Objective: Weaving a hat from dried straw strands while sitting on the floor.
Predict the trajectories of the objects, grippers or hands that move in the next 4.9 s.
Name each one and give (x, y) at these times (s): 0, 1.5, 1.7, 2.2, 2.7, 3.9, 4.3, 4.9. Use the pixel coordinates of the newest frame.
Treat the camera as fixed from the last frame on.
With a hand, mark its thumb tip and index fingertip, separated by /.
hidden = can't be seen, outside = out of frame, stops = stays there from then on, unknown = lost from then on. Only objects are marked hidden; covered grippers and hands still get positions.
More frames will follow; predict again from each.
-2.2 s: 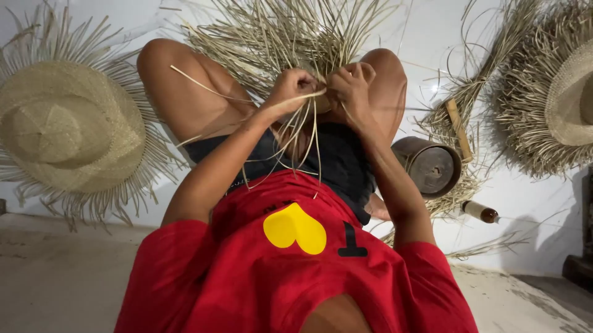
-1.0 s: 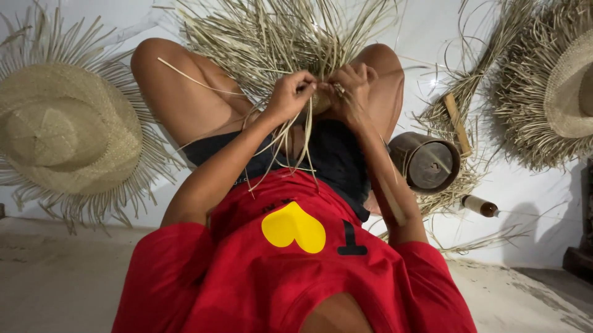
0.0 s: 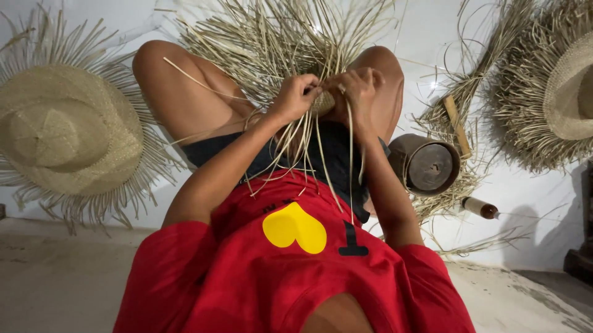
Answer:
left hand: (321, 88)/(322, 86) (318, 83)/(315, 87) (325, 90)/(323, 89) (329, 90)/(320, 96) (323, 93)/(324, 91) (327, 90)/(322, 82) (314, 100)/(317, 88) (328, 83)/(325, 81)
right hand: (323, 85)/(330, 88) (325, 95)/(333, 95) (324, 90)/(337, 90) (327, 85)/(334, 87) (328, 96)/(332, 94) (331, 98)/(328, 92) (284, 111)/(285, 111) (331, 81)/(334, 71)

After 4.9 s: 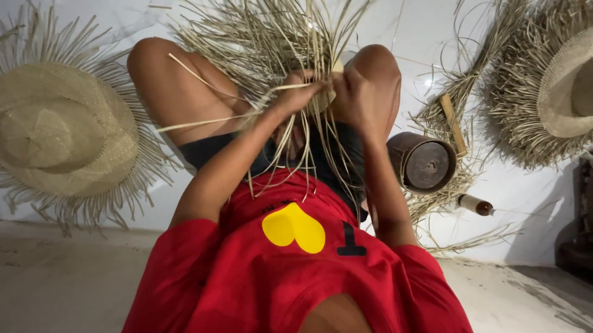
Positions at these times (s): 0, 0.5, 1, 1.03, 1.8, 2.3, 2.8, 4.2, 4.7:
left hand: (326, 83)/(322, 81) (303, 100)/(291, 95) (304, 88)/(297, 84) (303, 88)/(297, 84) (307, 90)/(304, 88) (304, 88)/(302, 86) (306, 86)/(299, 82) (312, 87)/(313, 83) (313, 91)/(313, 86)
right hand: (328, 81)/(331, 72) (325, 83)/(326, 88) (324, 83)/(324, 93) (325, 83)/(324, 93) (312, 90)/(311, 86) (305, 94)/(311, 93) (309, 82)/(314, 82) (310, 93)/(318, 98) (313, 89)/(316, 89)

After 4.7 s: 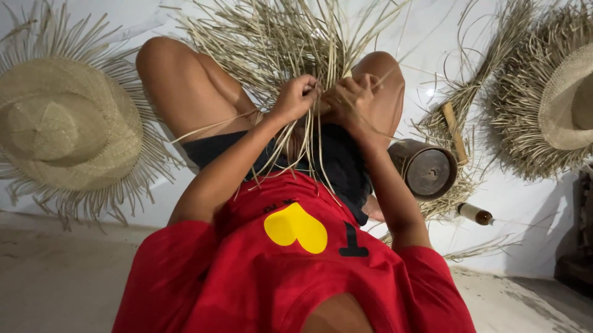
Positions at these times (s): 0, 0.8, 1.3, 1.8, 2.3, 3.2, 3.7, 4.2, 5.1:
left hand: (319, 95)/(320, 91) (321, 94)/(314, 98) (322, 93)/(321, 90) (323, 93)/(322, 88) (325, 94)/(325, 87) (325, 94)/(317, 98) (323, 88)/(309, 98) (310, 99)/(303, 95) (311, 96)/(311, 96)
right hand: (320, 93)/(323, 93) (322, 105)/(329, 101) (328, 109)/(332, 104) (334, 104)/(336, 99) (327, 92)/(333, 91) (324, 106)/(324, 104) (334, 94)/(339, 112) (327, 96)/(329, 108) (324, 103)/(321, 94)

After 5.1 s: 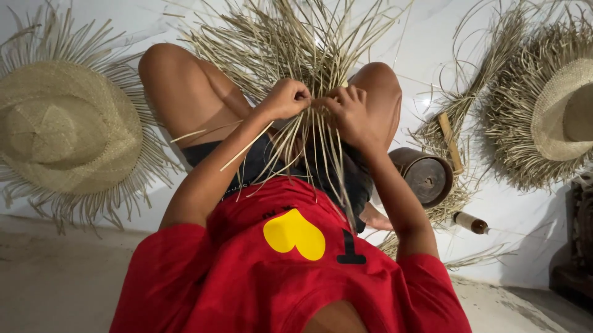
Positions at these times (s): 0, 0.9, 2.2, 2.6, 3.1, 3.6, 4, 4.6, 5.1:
left hand: (309, 103)/(309, 103) (312, 99)/(309, 98) (315, 102)/(317, 99) (315, 105)/(315, 99) (318, 103)/(318, 99) (318, 102)/(314, 106) (319, 101)/(316, 104) stops
right hand: (322, 110)/(319, 101) (315, 95)/(322, 95) (317, 108)/(320, 108) (322, 100)/(327, 98) (322, 104)/(327, 101) (318, 114)/(323, 112) (323, 109)/(332, 112) (324, 109)/(332, 113) (325, 108)/(332, 106)

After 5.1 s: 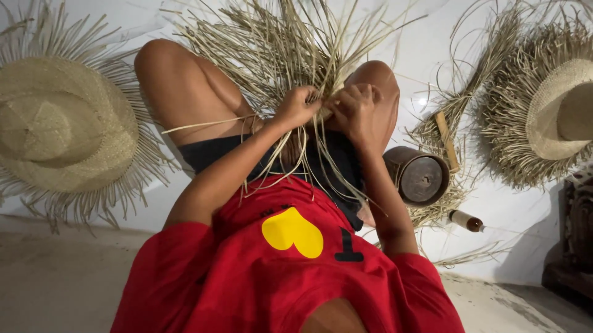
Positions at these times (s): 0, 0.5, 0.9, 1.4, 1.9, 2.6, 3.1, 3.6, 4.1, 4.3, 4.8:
left hand: (323, 99)/(313, 107) (327, 97)/(307, 112) (325, 100)/(311, 112) (329, 102)/(320, 96) (322, 98)/(319, 101) (314, 104)/(321, 101) (319, 98)/(312, 94) (302, 98)/(298, 96) (305, 99)/(304, 98) stops
right hand: (325, 107)/(331, 105) (325, 99)/(332, 99) (323, 104)/(333, 102) (327, 105)/(326, 100) (295, 126)/(294, 121) (309, 106)/(311, 98) (325, 98)/(326, 109) (324, 100)/(324, 110) (337, 111)/(330, 94) (317, 101)/(314, 96) (312, 105)/(314, 101)

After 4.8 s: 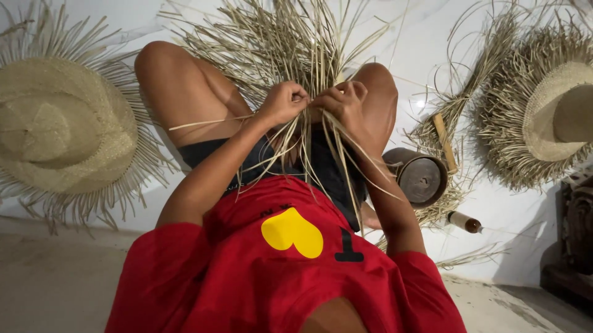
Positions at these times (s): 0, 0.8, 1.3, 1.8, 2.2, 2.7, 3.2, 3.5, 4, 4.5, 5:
left hand: (307, 102)/(306, 101) (312, 103)/(313, 101) (315, 103)/(316, 98) (313, 102)/(314, 99) (315, 100)/(314, 99) (316, 103)/(317, 99) stops
right hand: (310, 106)/(313, 102) (314, 96)/(322, 87) (316, 97)/(322, 101) (318, 108)/(328, 109) (317, 110)/(320, 112) (320, 104)/(327, 106) (326, 103)/(328, 101) (327, 110)/(331, 110) (327, 112)/(331, 110) (319, 97)/(326, 95) (325, 118)/(326, 116)

